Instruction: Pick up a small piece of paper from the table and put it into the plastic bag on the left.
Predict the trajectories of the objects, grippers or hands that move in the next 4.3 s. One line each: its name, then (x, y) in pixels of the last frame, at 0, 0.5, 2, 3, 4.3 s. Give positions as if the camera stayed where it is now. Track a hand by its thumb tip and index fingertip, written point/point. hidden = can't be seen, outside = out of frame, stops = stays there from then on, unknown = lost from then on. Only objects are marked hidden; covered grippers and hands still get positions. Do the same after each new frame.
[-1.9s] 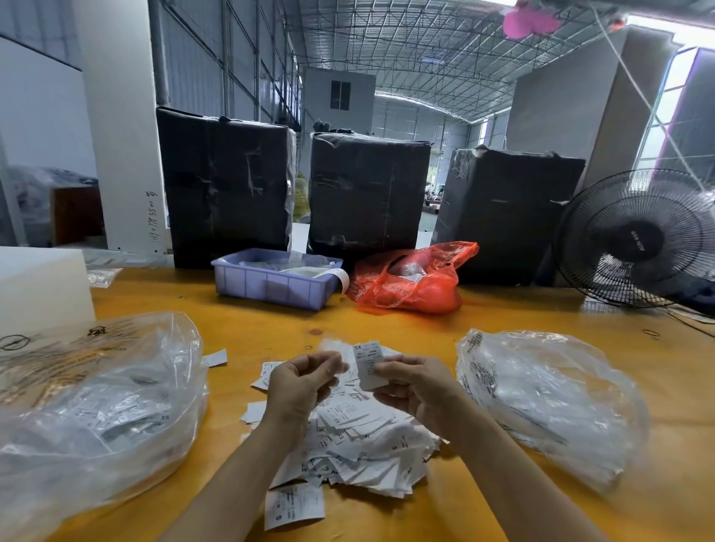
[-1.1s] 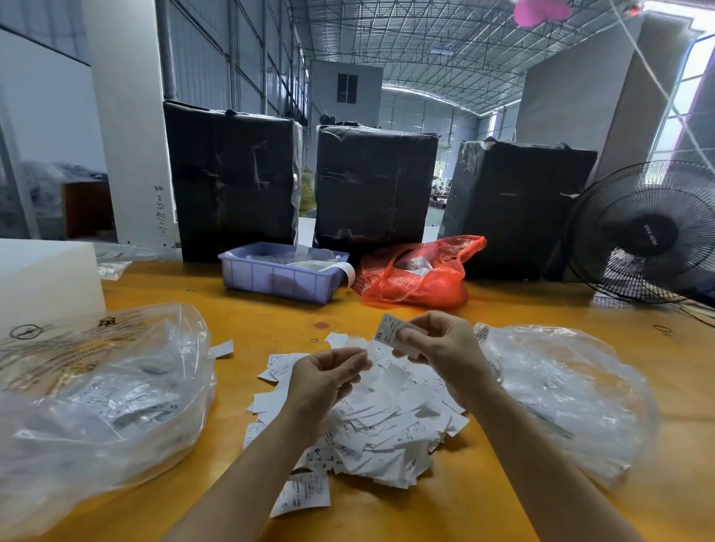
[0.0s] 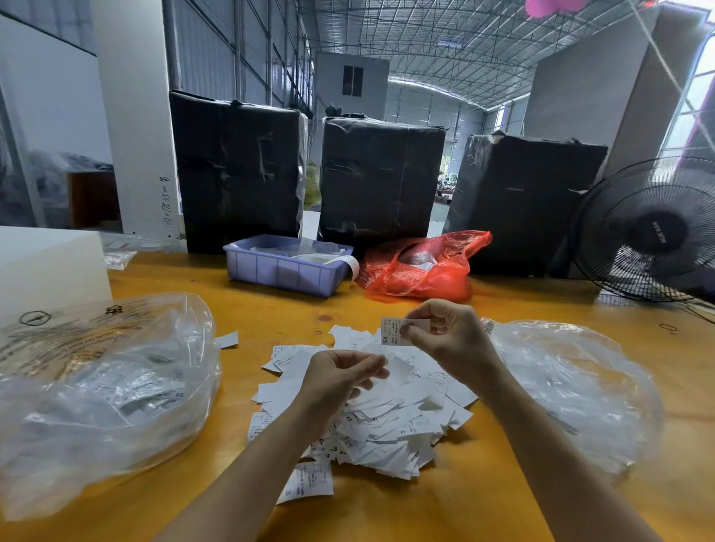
small white paper label: (399, 331) (395, 343) (395, 346) (392, 346) (391, 384)
small clear plastic sleeve: (380, 364) (380, 362) (378, 360) (377, 359) (387, 381)
left hand: (385, 356)/(387, 363) (384, 356)/(386, 364) (378, 349)/(383, 362) (375, 346)/(380, 356) (385, 360)/(384, 384)
right hand: (398, 330)/(403, 324) (396, 341)/(398, 337) (398, 344)/(403, 342) (398, 343)/(398, 340) (395, 391)/(395, 362)

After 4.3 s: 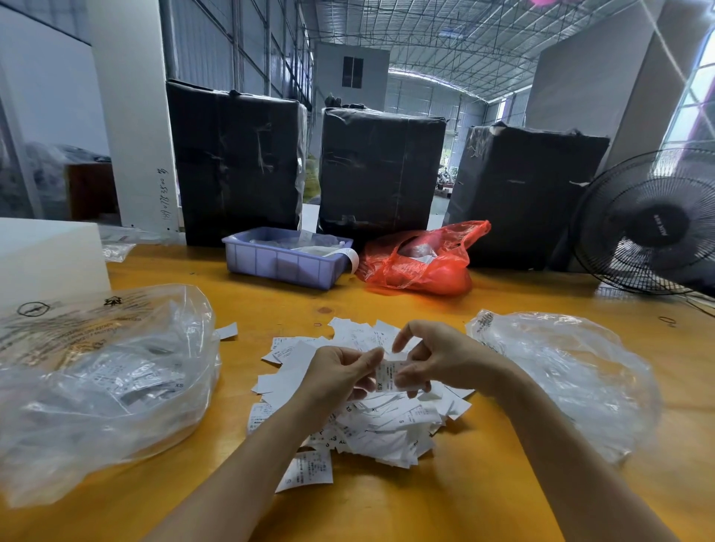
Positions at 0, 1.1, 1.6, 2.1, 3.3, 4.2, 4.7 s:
small white paper label: (390, 374) (362, 361) (379, 361) hidden hidden hidden hidden
small clear plastic sleeve: (387, 372) (362, 359) (379, 357) hidden hidden hidden hidden
small clear plastic sleeve: hidden hidden hidden hidden (526, 339) (390, 343) (380, 334)
left hand: (385, 351)/(383, 374) (364, 321)/(376, 330) (379, 348)/(377, 350) (164, 302)/(165, 309) (403, 371)/(401, 355) (387, 329)/(383, 337) (384, 333)/(375, 335)
right hand: (395, 381)/(394, 353) (373, 345)/(375, 346) (386, 341)/(395, 332) (545, 371)/(552, 367) (532, 336)/(537, 332) (392, 366)/(403, 363) (378, 370)/(375, 365)

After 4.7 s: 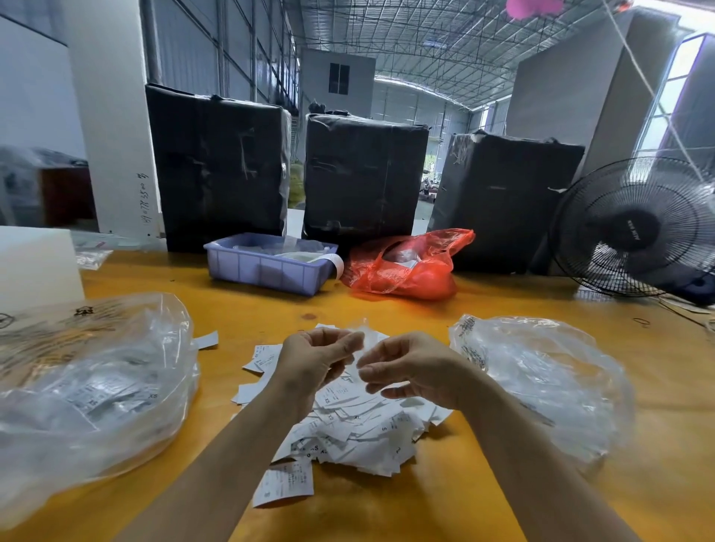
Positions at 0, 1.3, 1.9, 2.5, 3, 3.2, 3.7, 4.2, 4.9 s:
small white paper label: hidden hidden (338, 397) (378, 320) (369, 321) (367, 329) (372, 331) (377, 321) (374, 325)
small clear plastic sleeve: (361, 341) (310, 323) (324, 334) (348, 344) (356, 350) (353, 350) (351, 345) (345, 343) (346, 341)
left hand: (365, 339)/(357, 341) (320, 331)/(311, 330) (334, 346)/(325, 341) (357, 354)/(349, 349) (365, 359)/(361, 355) (363, 356)/(357, 351) (360, 357)/(357, 345) stops
right hand: (359, 378)/(357, 372) (318, 402)/(334, 371) (337, 407)/(347, 386) (379, 311)/(383, 315) (370, 316)/(373, 315) (366, 326)/(369, 324) (370, 326)/(374, 327) (374, 318)/(380, 317) (372, 321)/(378, 323)

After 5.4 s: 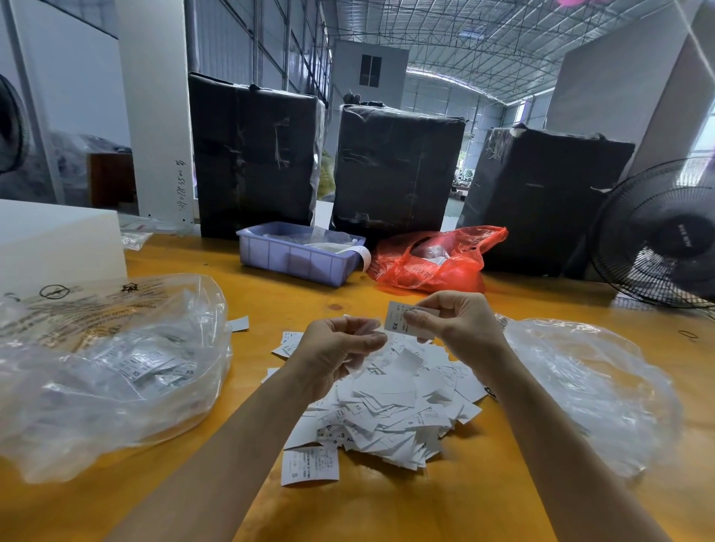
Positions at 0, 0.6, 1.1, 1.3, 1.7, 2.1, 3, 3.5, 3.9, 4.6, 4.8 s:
small white paper label: (406, 320) (394, 344) (400, 332) (398, 345) (399, 352) (405, 349) (411, 354) (412, 346) (414, 343) (407, 346) (400, 328)
small clear plastic sleeve: (374, 332) (384, 343) (388, 344) (381, 342) (388, 343) (391, 344) (396, 356) (390, 355) (400, 354) (402, 359) (395, 337)
left hand: (387, 345)/(382, 329) (391, 348)/(384, 333) (393, 344)/(388, 337) (382, 333)/(377, 329) (390, 333)/(385, 327) (388, 346)/(384, 327) (399, 355)/(397, 350) (391, 335)/(394, 349) (398, 348)/(395, 336) (409, 357)/(405, 340) (394, 328)/(384, 318)
right hand: (404, 314)/(409, 316) (390, 342)/(395, 341) (399, 329)/(404, 328) (397, 346)/(403, 345) (397, 356)/(402, 352) (403, 351)/(407, 347) (403, 349)/(406, 344) (407, 340)/(409, 335) (405, 334)/(409, 333) (398, 327)/(396, 334) (388, 327)/(387, 317)

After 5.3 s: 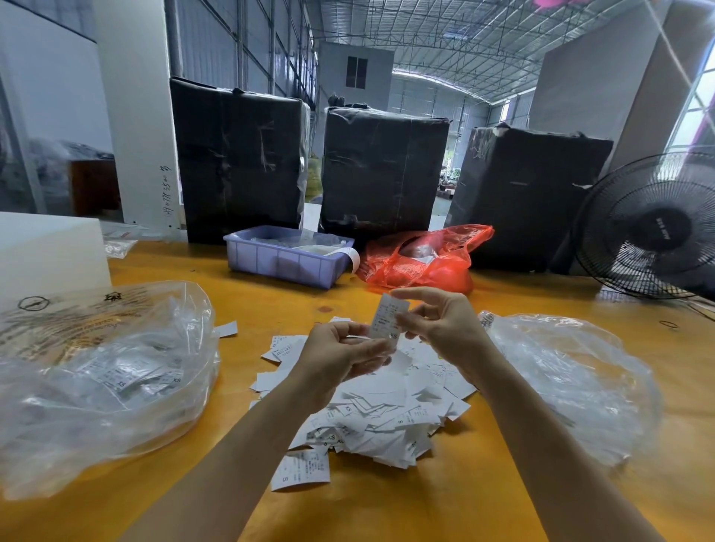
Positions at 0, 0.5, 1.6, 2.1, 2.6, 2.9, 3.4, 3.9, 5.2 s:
small white paper label: (387, 318) (386, 328) (368, 347) (277, 300) hidden hidden hidden hidden hidden
small clear plastic sleeve: (383, 329) (383, 334) (368, 342) (277, 293) hidden hidden hidden hidden hidden
small clear plastic sleeve: hidden hidden hidden hidden hidden (538, 338) (445, 341) (394, 327) (378, 338)
left hand: (389, 346)/(380, 332) (380, 319)/(386, 332) (371, 337)/(363, 344) (283, 293)/(275, 294) (167, 298)/(129, 291) (306, 293)/(289, 269) (451, 331)/(430, 325) (397, 317)/(383, 310) (375, 326)/(374, 326)
right hand: (394, 316)/(389, 293) (394, 314)/(393, 309) (421, 321)/(418, 320) (554, 410)/(549, 403) (544, 367)/(550, 383) (544, 337)/(549, 337) (445, 337)/(441, 334) (400, 323)/(391, 327) (373, 352)/(378, 340)

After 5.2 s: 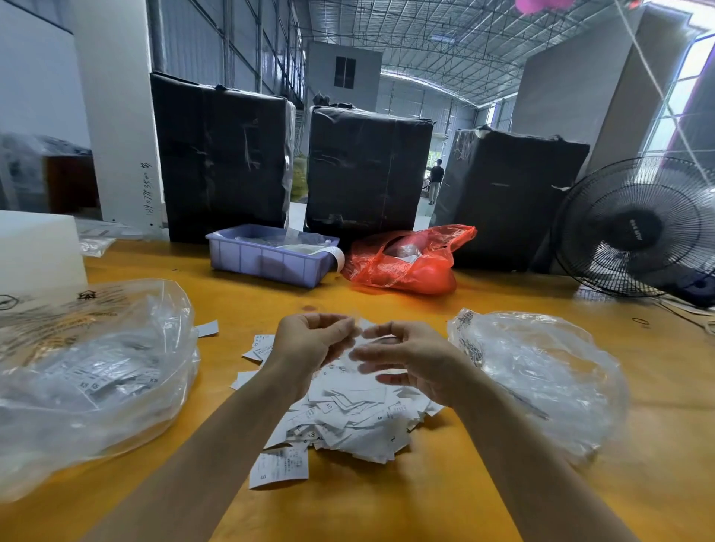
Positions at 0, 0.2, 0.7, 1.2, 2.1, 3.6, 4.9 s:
small white paper label: hidden hidden hidden hidden (374, 318) (370, 338) (361, 348)
small clear plastic sleeve: (357, 335) (359, 335) (340, 326) (338, 328) (358, 340) (357, 351) (361, 346)
left hand: (355, 323)/(354, 323) (370, 341)/(354, 327) (341, 318)/(337, 323) (338, 323)/(335, 326) (358, 335)/(356, 338) (362, 324)/(366, 337) (356, 312)/(363, 332)
right hand: (352, 349)/(358, 338) (357, 335)/(359, 336) (360, 358)/(360, 345) (372, 381)/(368, 385) (380, 328)/(376, 314) (361, 348)/(361, 341) (379, 326)/(380, 323)

